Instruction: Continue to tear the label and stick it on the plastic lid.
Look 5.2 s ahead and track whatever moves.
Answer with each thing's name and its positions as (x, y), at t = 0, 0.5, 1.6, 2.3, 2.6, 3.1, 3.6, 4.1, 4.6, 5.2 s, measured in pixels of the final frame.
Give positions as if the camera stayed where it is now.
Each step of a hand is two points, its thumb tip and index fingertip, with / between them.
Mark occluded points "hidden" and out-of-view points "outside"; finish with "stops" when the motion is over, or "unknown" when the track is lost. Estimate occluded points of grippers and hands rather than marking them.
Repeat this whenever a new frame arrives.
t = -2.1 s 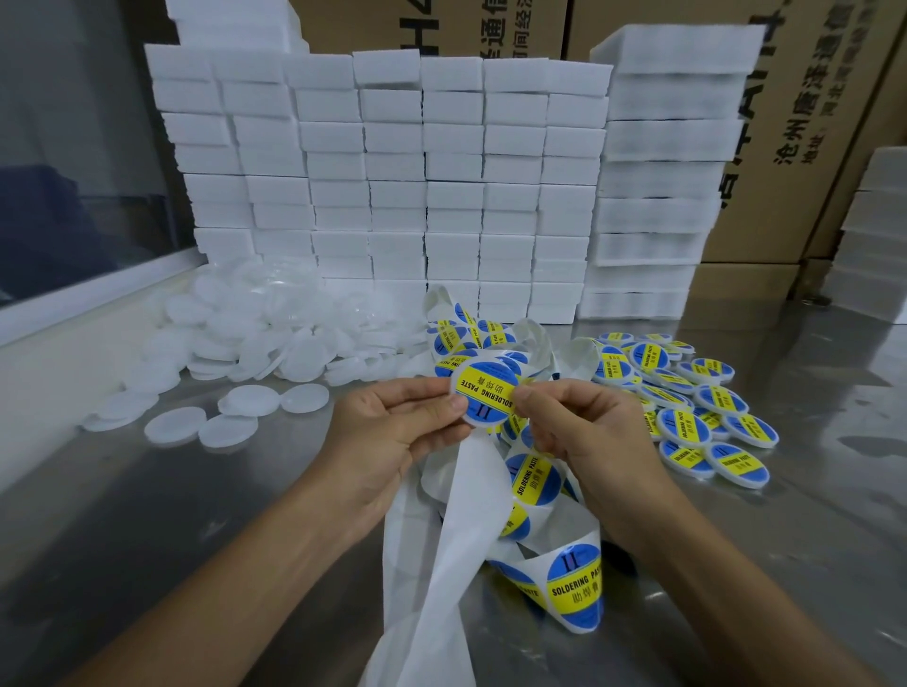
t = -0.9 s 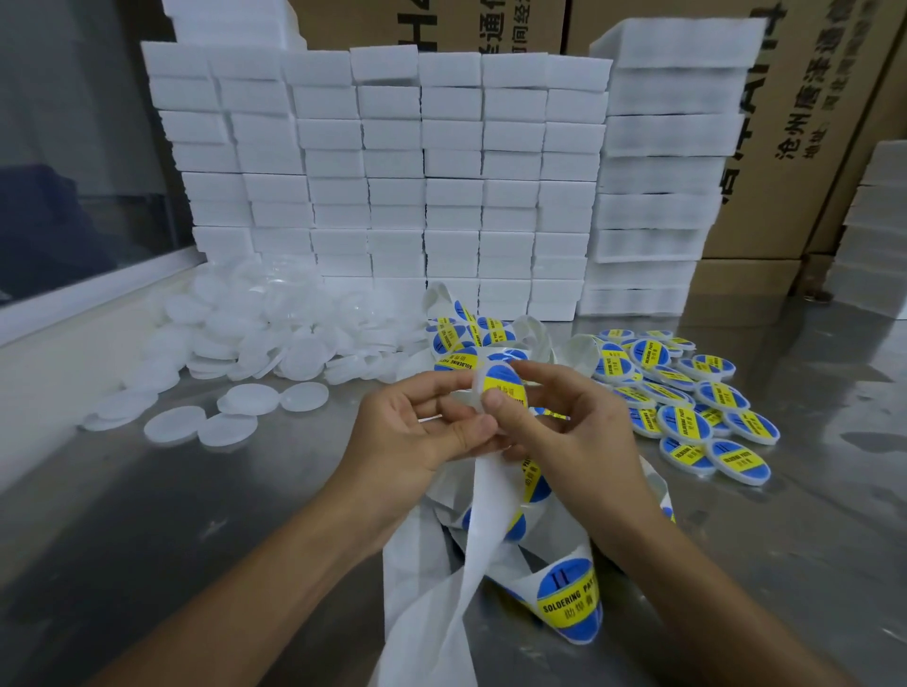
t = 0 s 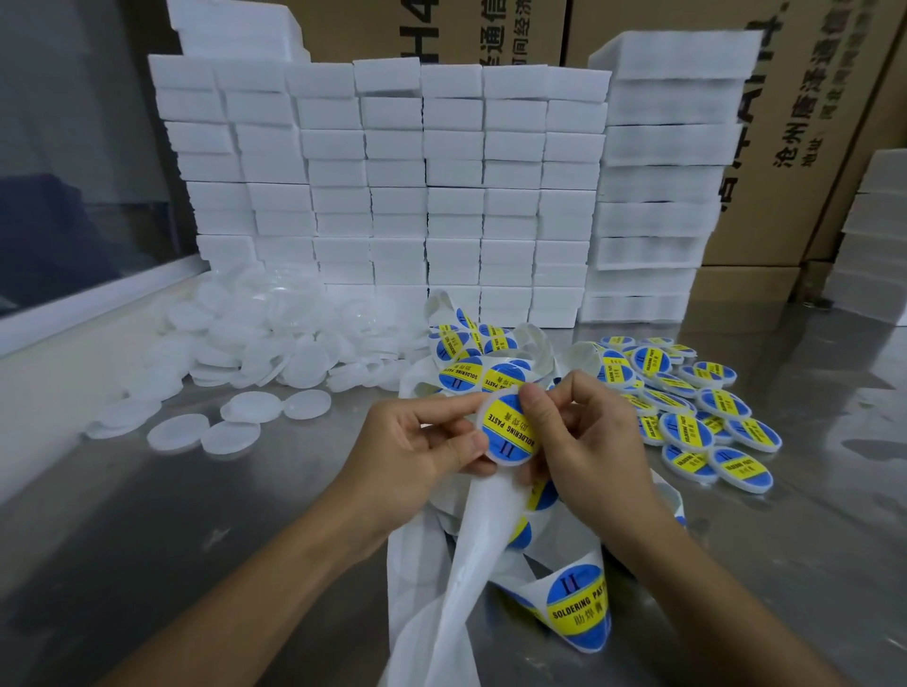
white plastic lid with label: (507, 428) (510, 403) (509, 419) (491, 407) (501, 411) (659, 402) (652, 395) hidden hidden hidden
strip of blue and yellow labels: (489, 510) (489, 510) (489, 510) (489, 510) (489, 510) (497, 506) (486, 497) (474, 496) (471, 503) (484, 492)
round blue and yellow label: hidden hidden hidden hidden hidden hidden (480, 440) (476, 418) (482, 425) (521, 411)
left hand: (484, 440)/(502, 395) (501, 442)/(509, 398) (495, 439)/(494, 393) (472, 413)/(472, 393) (486, 410)/(477, 396) (486, 460)/(486, 419) (487, 435)/(464, 446) (483, 440)/(465, 397) (485, 440)/(473, 401) (477, 450)/(483, 443)
right hand: (523, 388)/(539, 421) (496, 426)/(498, 371) (531, 391)/(521, 387) (495, 413)/(512, 357) (488, 437)/(507, 393) (630, 387)/(646, 392) (634, 381)/(640, 371) (505, 420)/(495, 418) (488, 435)/(492, 437) (544, 403)/(539, 419)

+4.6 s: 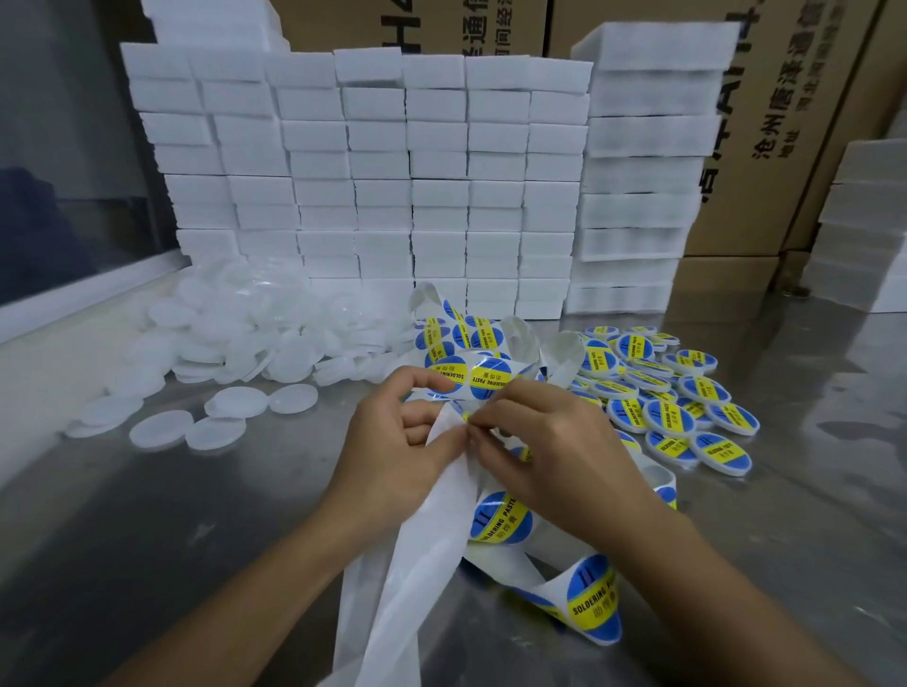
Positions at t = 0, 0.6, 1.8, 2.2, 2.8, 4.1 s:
white plastic lid: (293, 398) (293, 398) (293, 398) (310, 415) (360, 364) (455, 384)
round blue and yellow label: (468, 414) (506, 399) (535, 346) (535, 350) (541, 349) (483, 380)
left hand: (470, 428)/(458, 390) (463, 439)/(468, 430) (304, 415)/(300, 429) (302, 421)/(311, 432) (319, 360)/(333, 349) (437, 399)/(437, 379)
right hand: (473, 423)/(477, 425) (528, 391)/(524, 406) (561, 364)/(566, 343) (559, 361)/(566, 342) (555, 366)/(556, 360) (508, 386)/(514, 371)

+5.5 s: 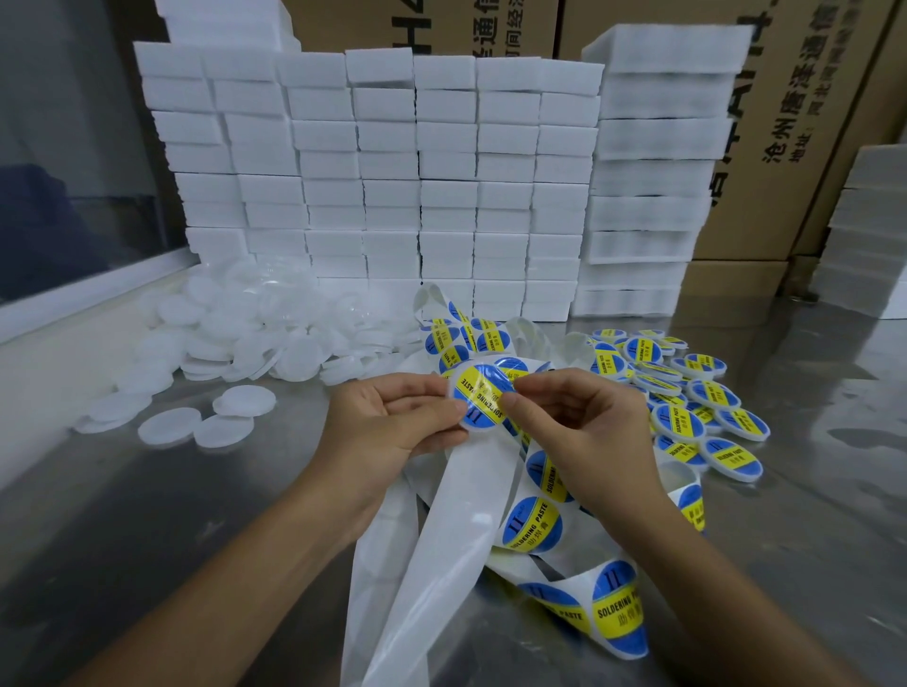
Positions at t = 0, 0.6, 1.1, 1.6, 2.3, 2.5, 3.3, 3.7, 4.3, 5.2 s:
strip of blue and yellow labels: (482, 479) (482, 479) (482, 479) (482, 479) (482, 479) (482, 479) (482, 479) (503, 481) (491, 475) (491, 448)
white plastic lid: (479, 397) (492, 395) (491, 394) (507, 404) (499, 424) (479, 402) (576, 361) (654, 400) hidden hidden
round blue and yellow label: (485, 395) (493, 396) (494, 394) (510, 404) (499, 424) (479, 402) (576, 361) (654, 400) hidden hidden
left hand: (468, 409)/(452, 390) (489, 417)/(475, 392) (482, 410)/(491, 367) (501, 415)/(512, 371) (473, 418)/(493, 388) (454, 392)/(466, 380) (508, 428)/(493, 404) (517, 468)/(483, 447) (467, 453)/(480, 407) (469, 475)/(485, 355)
right hand: (504, 398)/(513, 385) (508, 394)/(516, 394) (507, 389)/(510, 377) (517, 377)/(524, 401) (511, 387)/(504, 403) (480, 431)/(487, 372) (556, 375)/(570, 351) (630, 396)/(641, 398) (572, 375)/(567, 382) (503, 424)/(528, 332)

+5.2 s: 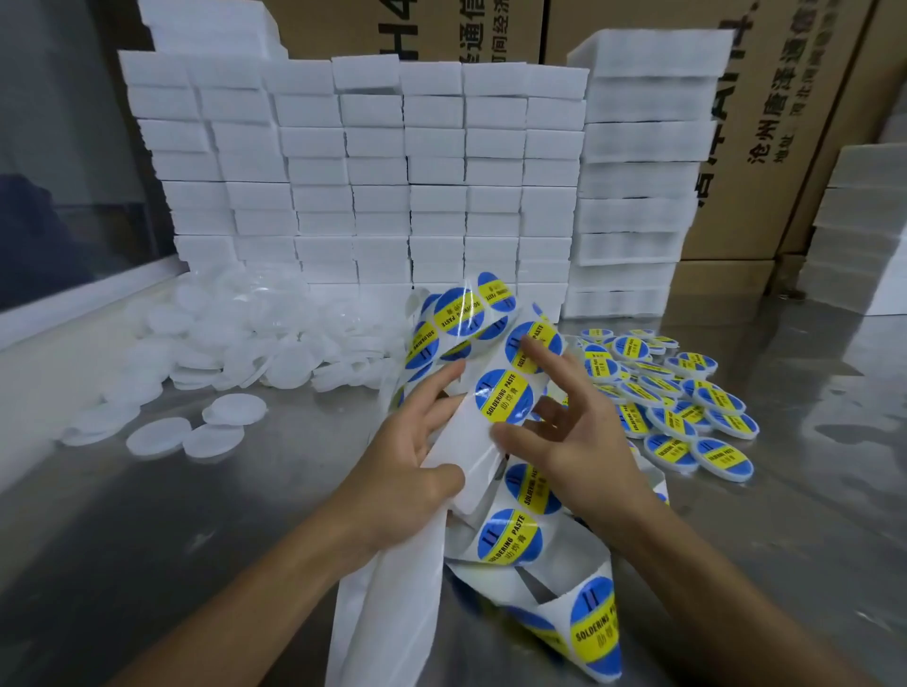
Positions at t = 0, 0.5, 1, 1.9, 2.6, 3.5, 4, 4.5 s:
strip of blue and yellow labels: (475, 453) (466, 469) (455, 470) (453, 477) (452, 477) (462, 467) (469, 486) (469, 486)
white plastic lid: (238, 409) (238, 409) (238, 409) (238, 409) (238, 409) (238, 409) (251, 412) (260, 414)
round blue and yellow label: (503, 397) (475, 404) (479, 386) (474, 395) (470, 393) (526, 391) (539, 376) (541, 350)
left hand: (459, 480)/(473, 360) (458, 417)/(467, 409) (463, 418)/(481, 414) (466, 423)/(483, 422) (460, 424)/(477, 417) (441, 424)/(458, 423) (289, 382)/(290, 386) (275, 426)/(259, 429)
right hand: (493, 428)/(515, 336) (482, 433)/(495, 362) (480, 419)/(483, 408) (477, 421)/(486, 423) (480, 419)/(485, 419) (553, 392)/(554, 395) (570, 371)/(561, 367) (564, 367)/(564, 355)

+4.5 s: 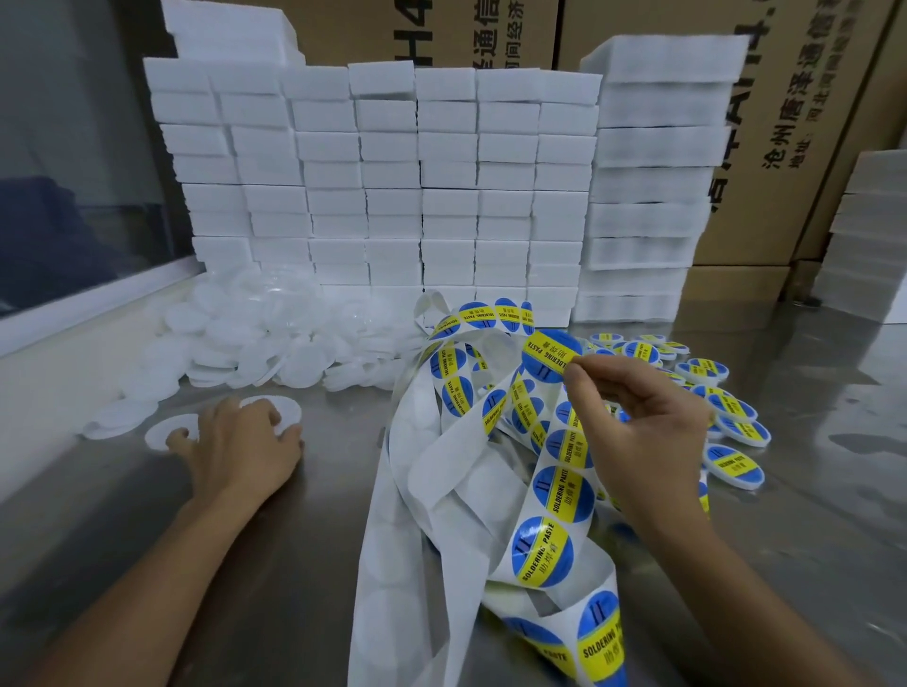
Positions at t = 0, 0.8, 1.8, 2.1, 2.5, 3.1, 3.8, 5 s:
white plastic lid: (274, 412) (299, 412) (462, 394) (481, 394) (490, 391) (474, 390) (482, 393) (487, 390)
round blue and yellow label: (551, 354) (562, 344) (538, 317) (536, 325) (541, 325) (514, 364) (485, 393) (489, 390)
white plastic lid: hidden (322, 430) (295, 409) stops
left hand: (287, 424)/(272, 427) (318, 418)/(329, 428) (479, 408)/(466, 376) (495, 422)/(458, 352) (455, 408)/(462, 386) (446, 407)/(449, 388) (457, 408)/(456, 390) (467, 410)/(476, 374)
right hand: (574, 371)/(574, 359) (566, 372)/(569, 370) (491, 404)/(540, 337) (494, 401)/(537, 347) (502, 397)/(541, 346) (544, 371)/(531, 368) (519, 388)/(499, 378) (486, 416)/(501, 362)

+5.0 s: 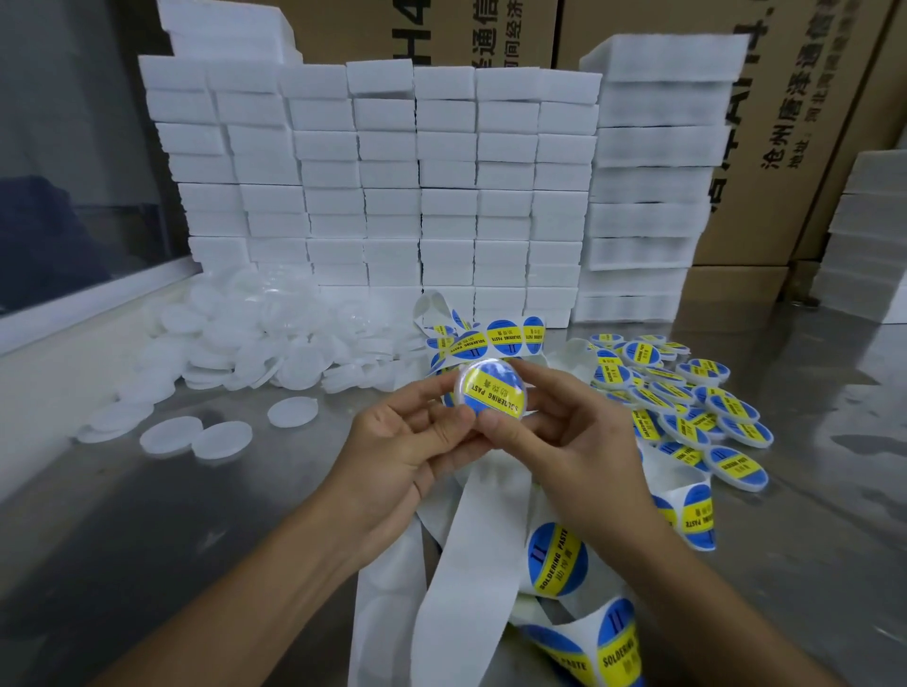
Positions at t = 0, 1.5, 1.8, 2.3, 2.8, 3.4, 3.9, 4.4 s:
strip of blue and yellow labels: (489, 496) (489, 496) (489, 496) (508, 488) (505, 483) (483, 475) stops
white plastic lid: (490, 392) (514, 395) (546, 369) (577, 379) hidden hidden hidden hidden
round blue and yellow label: (492, 392) (514, 395) (546, 369) (579, 379) hidden hidden hidden hidden
left hand: (469, 413)/(477, 376) (504, 440)/(488, 402) (537, 503)/(507, 433) (545, 527)/(513, 462) (484, 470)/(491, 459) (462, 449)/(471, 397) (474, 447)/(490, 415) (474, 431)/(484, 418)
right hand: (489, 419)/(504, 364) (513, 409)/(520, 359) (553, 376)/(541, 373) (588, 360)/(569, 373) (637, 369)/(657, 353) (617, 364)/(619, 343) (461, 432)/(475, 420) (492, 421)/(487, 394)

